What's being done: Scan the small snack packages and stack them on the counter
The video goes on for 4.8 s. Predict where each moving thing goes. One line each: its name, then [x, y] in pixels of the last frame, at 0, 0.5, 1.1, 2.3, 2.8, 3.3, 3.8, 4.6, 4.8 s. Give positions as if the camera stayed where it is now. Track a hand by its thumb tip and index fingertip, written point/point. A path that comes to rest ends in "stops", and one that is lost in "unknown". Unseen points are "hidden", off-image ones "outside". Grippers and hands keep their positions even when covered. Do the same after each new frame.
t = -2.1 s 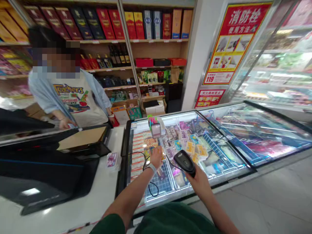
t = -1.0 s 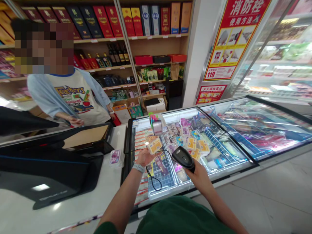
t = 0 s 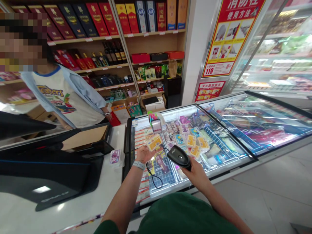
black handheld barcode scanner: [179, 157] [180, 157] [180, 157] [178, 157] [177, 157] [178, 157] [184, 155] [188, 153] [188, 153]
small yellow snack pack: [155, 143] [155, 142] [155, 142] [119, 179] [117, 177] stops
left hand: [148, 149]/[154, 137] [148, 148]/[155, 137] [148, 147]/[154, 137] [114, 186]/[120, 172] [109, 186]/[117, 173] [131, 176]/[131, 172] [153, 165]/[153, 159] [174, 151]/[171, 141] [176, 154]/[173, 142]
right hand: [183, 166]/[181, 160] [183, 166]/[181, 160] [183, 167]/[181, 160] [182, 166]/[181, 162] [182, 166]/[181, 161] [182, 165]/[181, 160] [187, 163]/[186, 157] [190, 161]/[190, 156] [190, 161]/[190, 156]

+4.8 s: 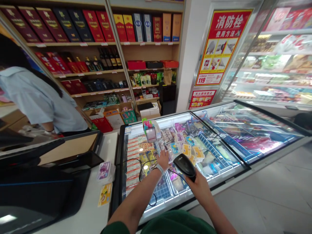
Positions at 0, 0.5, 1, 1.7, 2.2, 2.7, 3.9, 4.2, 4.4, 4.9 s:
black handheld barcode scanner: [184, 166] [184, 167] [183, 167] [181, 168] [178, 169] [173, 172] [155, 177] [160, 177] [161, 177] [157, 180]
small purple snack pack: [168, 156] [168, 156] [168, 157] [151, 153] [146, 161] hidden [120, 194] [127, 186] [120, 185] [114, 181]
left hand: [171, 165]/[169, 151] [169, 165]/[167, 154] [168, 160]/[166, 156] [154, 151]/[155, 154] [141, 159]/[143, 161] unknown
right hand: [187, 175]/[186, 169] [186, 176]/[186, 168] [186, 176]/[185, 168] [185, 178]/[184, 170] [181, 180]/[180, 174] [175, 181]/[175, 176] [156, 188]/[156, 179] [161, 189]/[161, 177] [163, 190]/[162, 180] [159, 193]/[158, 181]

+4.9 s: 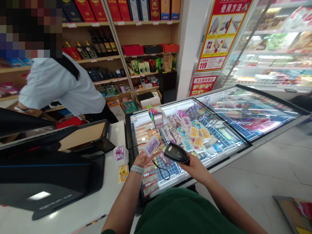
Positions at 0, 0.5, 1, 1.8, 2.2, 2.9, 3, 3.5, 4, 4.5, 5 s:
black handheld barcode scanner: [176, 153] [178, 154] [178, 154] [178, 155] [178, 154] [176, 156] [176, 156] [176, 157] [177, 156] [182, 155] [189, 151]
small purple snack pack: [152, 146] [149, 145] [148, 144] [148, 143] [141, 147] [124, 174] [124, 175] [124, 174] stops
left hand: [145, 153]/[154, 142] [142, 152]/[151, 138] [141, 152]/[151, 137] [140, 151]/[150, 136] [134, 155]/[142, 141] [125, 183]/[124, 166] [125, 182]/[123, 166] [123, 182]/[123, 167] [128, 184]/[128, 171] [150, 170]/[151, 160] [177, 152]/[180, 144]
right hand: [179, 163]/[176, 154] [180, 164]/[177, 154] [181, 165]/[178, 154] [181, 165]/[178, 156] [181, 164]/[178, 155] [179, 165]/[176, 156] [179, 165]/[176, 155] [181, 166]/[177, 157] [182, 165]/[179, 158] [185, 164]/[183, 156] [191, 159]/[190, 154]

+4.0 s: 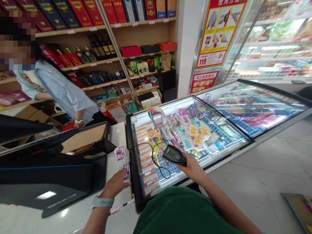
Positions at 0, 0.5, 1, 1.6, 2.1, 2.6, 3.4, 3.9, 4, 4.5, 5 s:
black handheld barcode scanner: [174, 155] [179, 154] [186, 149] [194, 146] [195, 145] [194, 146] [194, 146] [193, 145] [192, 146] [188, 147] [187, 147]
small yellow snack pack: [193, 130] [193, 130] [193, 130] [193, 130] [192, 128] [192, 131] [181, 135] [177, 141] [178, 143] [180, 147] [179, 148]
left hand: [128, 183]/[128, 171] [149, 170]/[150, 159] [176, 150]/[178, 142] [193, 137]/[194, 130] [195, 134]/[197, 131] [194, 136]/[195, 135] [180, 134]/[182, 132] [172, 139]/[174, 139] [173, 140]/[176, 141] [183, 149]/[180, 140] [186, 154]/[179, 138]
right hand: [178, 164]/[176, 157] [182, 162]/[180, 155] [188, 158]/[187, 152] [193, 153]/[195, 150] [194, 151]/[196, 150] [194, 152]/[195, 150] [192, 153]/[194, 152] [191, 152]/[193, 150] [190, 152]/[192, 149] [187, 154]/[188, 152] [186, 155]/[188, 152]

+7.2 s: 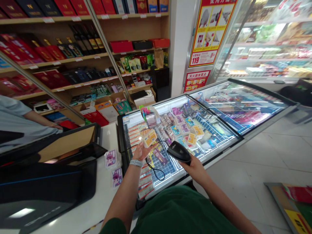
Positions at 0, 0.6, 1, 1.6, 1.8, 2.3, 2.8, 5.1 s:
black handheld barcode scanner: [179, 153] [178, 153] [178, 153] [176, 155] [174, 155] [174, 156] [174, 155] [178, 153]
small yellow snack pack: [150, 138] [150, 138] [150, 138] [124, 169] [116, 180] [114, 181] [114, 179] [112, 178]
left hand: [143, 141]/[149, 134] [142, 139]/[149, 134] [142, 140]/[149, 134] [127, 176]/[125, 162] [120, 185]/[117, 172] [115, 187]/[115, 175] [115, 185]/[114, 175] [181, 148]/[184, 142]

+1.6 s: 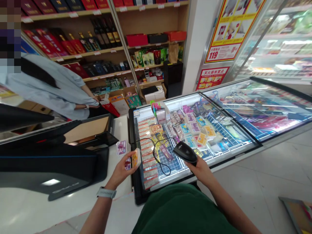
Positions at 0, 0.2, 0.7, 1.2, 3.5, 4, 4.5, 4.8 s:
small yellow snack pack: [135, 159] [127, 168] [125, 169] [124, 167] stops
left hand: [136, 166]/[135, 153] [129, 173]/[127, 161] [124, 174]/[125, 163] [125, 172]/[124, 163] [190, 147]/[194, 141] unknown

